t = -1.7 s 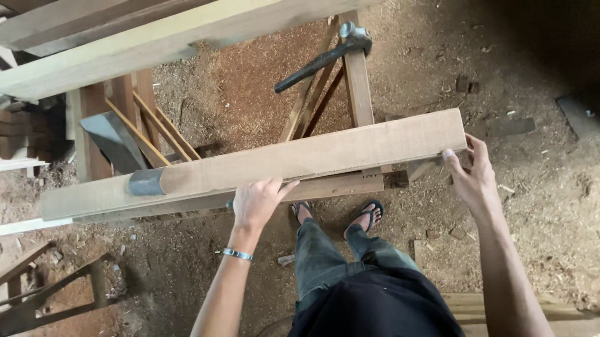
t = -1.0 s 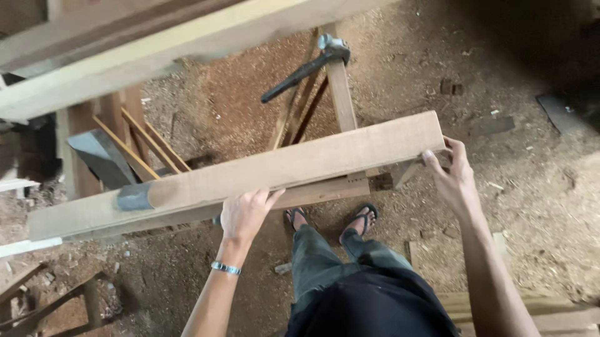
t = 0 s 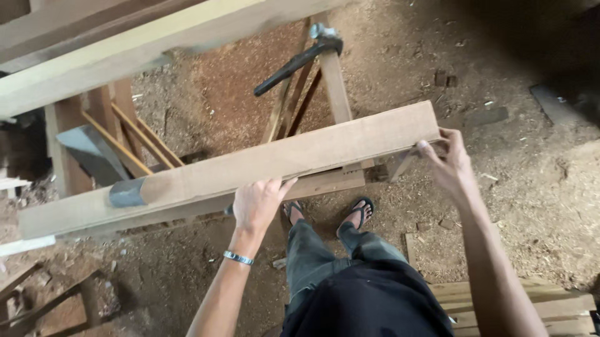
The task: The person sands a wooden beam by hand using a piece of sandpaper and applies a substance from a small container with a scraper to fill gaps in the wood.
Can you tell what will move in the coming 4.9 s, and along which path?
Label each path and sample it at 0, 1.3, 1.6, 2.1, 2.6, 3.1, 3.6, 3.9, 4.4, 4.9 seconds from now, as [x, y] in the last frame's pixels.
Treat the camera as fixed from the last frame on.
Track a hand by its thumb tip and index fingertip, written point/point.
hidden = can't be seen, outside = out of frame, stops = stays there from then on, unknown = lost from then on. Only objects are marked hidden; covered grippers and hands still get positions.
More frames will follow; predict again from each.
metal putty scraper with dark handle: [266, 191] [301, 184] [292, 191] [268, 197] [347, 208] [384, 221] [421, 220] [426, 213] [498, 172] [501, 171]
left hand: [294, 182]/[275, 189] [317, 181]/[301, 190] [314, 184]/[298, 190] [286, 195]/[273, 201] [349, 208]/[359, 204] [325, 184]/[313, 137] [318, 187]/[313, 140] [320, 190]/[315, 143] [321, 175]/[311, 143] [319, 175]/[309, 146]
right hand: [423, 141]/[438, 130] [425, 140]/[442, 133] [426, 141]/[442, 135] [431, 147]/[447, 140] [355, 240]/[359, 211] [386, 207]/[385, 201] [414, 221]/[416, 219] [419, 213]/[425, 209] [484, 175]/[506, 179] [483, 171]/[510, 176]

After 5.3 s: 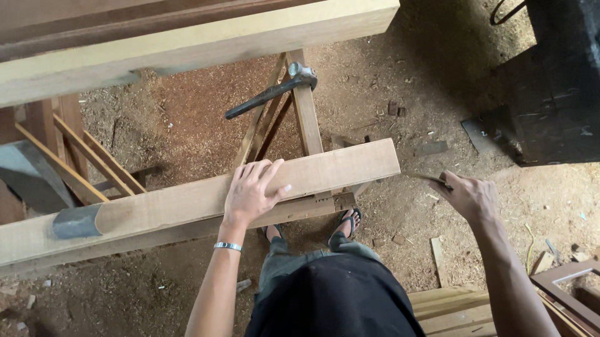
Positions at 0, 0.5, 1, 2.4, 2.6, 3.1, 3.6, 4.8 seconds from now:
metal putty scraper with dark handle: [443, 183] [444, 184] [443, 181] [445, 182] [445, 181] [438, 177] [427, 181] [416, 183]
right hand: [431, 186]/[444, 183] [430, 188]/[449, 191] [429, 185]/[449, 187] [429, 184]/[450, 185] [427, 185]/[450, 186] [425, 183]/[444, 183] [410, 183]/[429, 182] [408, 188]/[423, 182]

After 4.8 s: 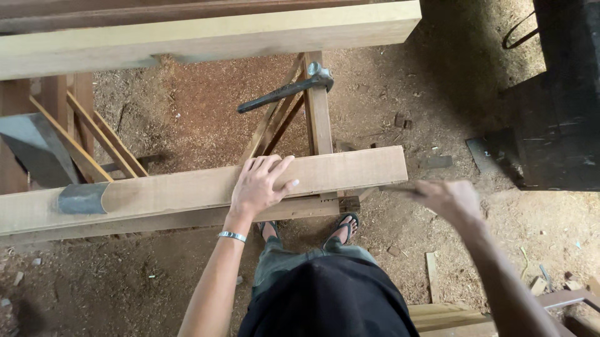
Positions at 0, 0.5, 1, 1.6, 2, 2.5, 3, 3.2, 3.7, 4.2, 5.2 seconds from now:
metal putty scraper with dark handle: [420, 192] [431, 185] [435, 188] [416, 185] [428, 180] [432, 183] [418, 185] [421, 184] [402, 184] [386, 187] [389, 183]
left hand: [297, 182]/[292, 155] [299, 182]/[293, 157] [298, 183]/[292, 158] [289, 172]/[274, 154] [283, 166]/[270, 153] [280, 166]/[270, 155] [284, 164]/[273, 154] [284, 165]/[273, 155] [281, 165]/[273, 160] [281, 166]/[273, 161] [274, 161]/[271, 163]
right hand: [412, 196]/[427, 192] [421, 188]/[438, 190] [420, 194]/[429, 189] [407, 190]/[424, 187] [413, 187]/[433, 185] [415, 189]/[435, 182] [404, 189]/[426, 189] [405, 190]/[423, 189] [390, 191]/[410, 190] [374, 192]/[396, 191] [372, 188]/[392, 184]

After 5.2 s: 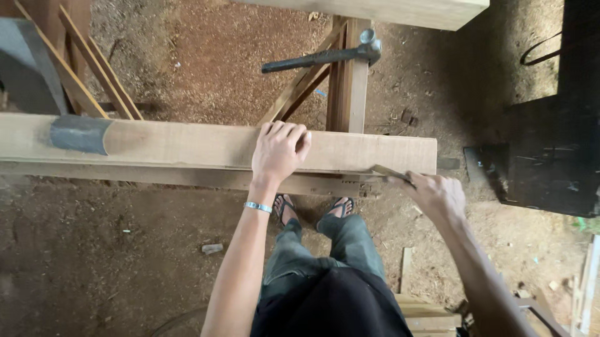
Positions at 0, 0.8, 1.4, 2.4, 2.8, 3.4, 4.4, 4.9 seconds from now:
metal putty scraper with dark handle: [410, 180] [413, 179] [408, 188] [377, 201] [345, 201] [358, 200] [128, 206] [138, 189]
left hand: [308, 132]/[303, 134] [304, 132]/[300, 134] [304, 133]/[300, 133] [311, 133]/[307, 132] [312, 134]/[309, 133] [313, 149]/[311, 131] [139, 205]/[118, 188] [145, 193]/[134, 185]
right hand: [392, 182]/[410, 182] [400, 183]/[417, 187] [397, 189]/[403, 185] [377, 214]/[374, 192] [349, 211]/[346, 189] [360, 215]/[366, 193] [418, 142]/[423, 136] [419, 156]/[425, 150]

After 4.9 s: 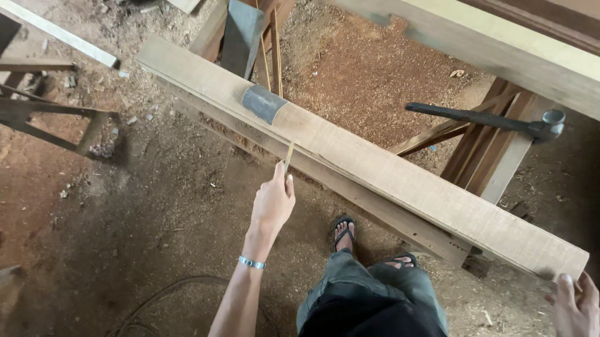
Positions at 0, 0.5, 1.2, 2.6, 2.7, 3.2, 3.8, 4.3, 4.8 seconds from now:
metal putty scraper with dark handle: [284, 172] [279, 182] [313, 203] [324, 218] [324, 218] [337, 223] [348, 222] [325, 192] [327, 193]
left hand: [288, 178]/[282, 168] [286, 174]/[292, 178] [319, 196]/[320, 199] [333, 214]/[327, 219] [333, 214]/[326, 220] [345, 221]/[338, 225] [354, 232]/[345, 241] [340, 197]/[318, 195] [344, 199]/[321, 195]
right hand: [562, 273]/[572, 271] [572, 280]/[563, 275] [528, 257]/[536, 251] [530, 268]/[536, 260] [528, 268]/[538, 260] [526, 263]/[534, 254] [523, 259]/[532, 252] [527, 263]/[537, 255] [529, 264]/[539, 257]

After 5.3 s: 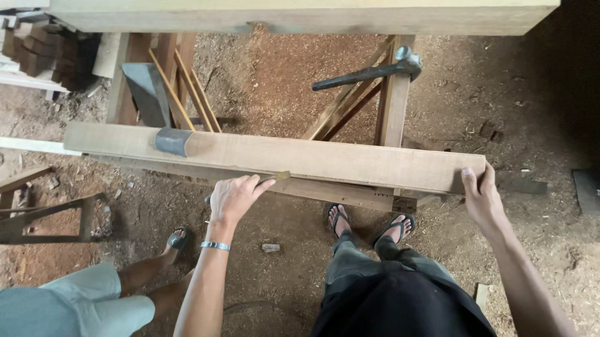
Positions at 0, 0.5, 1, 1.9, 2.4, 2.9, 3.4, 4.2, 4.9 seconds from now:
metal putty scraper with dark handle: [255, 184] [258, 183] [257, 184] [296, 213] [338, 215] [368, 218] [386, 223] [366, 227] [364, 225]
left hand: [272, 182]/[253, 189] [274, 182]/[255, 189] [274, 181]/[258, 190] [292, 200]/[303, 208] [336, 203]/[344, 211] [368, 207]/[371, 212] [388, 217]/[390, 221] [367, 216]/[374, 216] [365, 215]/[371, 213]

